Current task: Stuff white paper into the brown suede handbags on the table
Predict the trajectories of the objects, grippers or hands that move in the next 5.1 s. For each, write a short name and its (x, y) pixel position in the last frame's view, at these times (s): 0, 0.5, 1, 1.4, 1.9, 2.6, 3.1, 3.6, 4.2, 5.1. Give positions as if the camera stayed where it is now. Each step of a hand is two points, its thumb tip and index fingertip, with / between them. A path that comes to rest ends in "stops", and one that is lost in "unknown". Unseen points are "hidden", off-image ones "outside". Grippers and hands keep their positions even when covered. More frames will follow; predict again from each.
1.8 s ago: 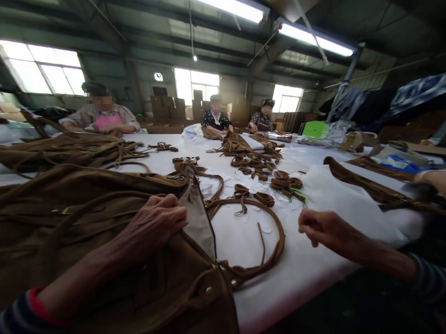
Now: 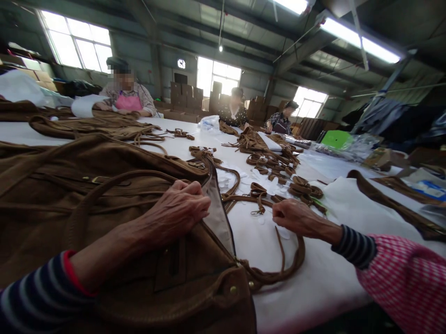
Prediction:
brown suede handbag: (129, 227) (130, 226) (96, 238) (85, 244) (95, 237) (85, 245) (83, 247) (91, 242) (115, 230) (58, 248)
bundled brown strap with metal clasps: (268, 197) (268, 197) (257, 197) (250, 211) (249, 210) (245, 213) (242, 213) (240, 213) (223, 210) (220, 207)
left hand: (208, 209)/(198, 217) (204, 208)/(195, 215) (201, 206)/(194, 215) (204, 205)/(195, 212) (201, 207)/(194, 213) (205, 209)/(197, 216) (198, 213)/(206, 212) (197, 213)/(198, 216) (215, 192)/(211, 199) (220, 195)/(218, 199)
right hand: (278, 218)/(280, 223) (266, 210)/(258, 204) (257, 203)/(255, 207) (222, 226)/(221, 230) (219, 227)/(219, 232) (210, 228)/(205, 230) (204, 227)/(199, 214) (206, 226)/(201, 229) (216, 218)/(214, 214) (217, 203)/(213, 206)

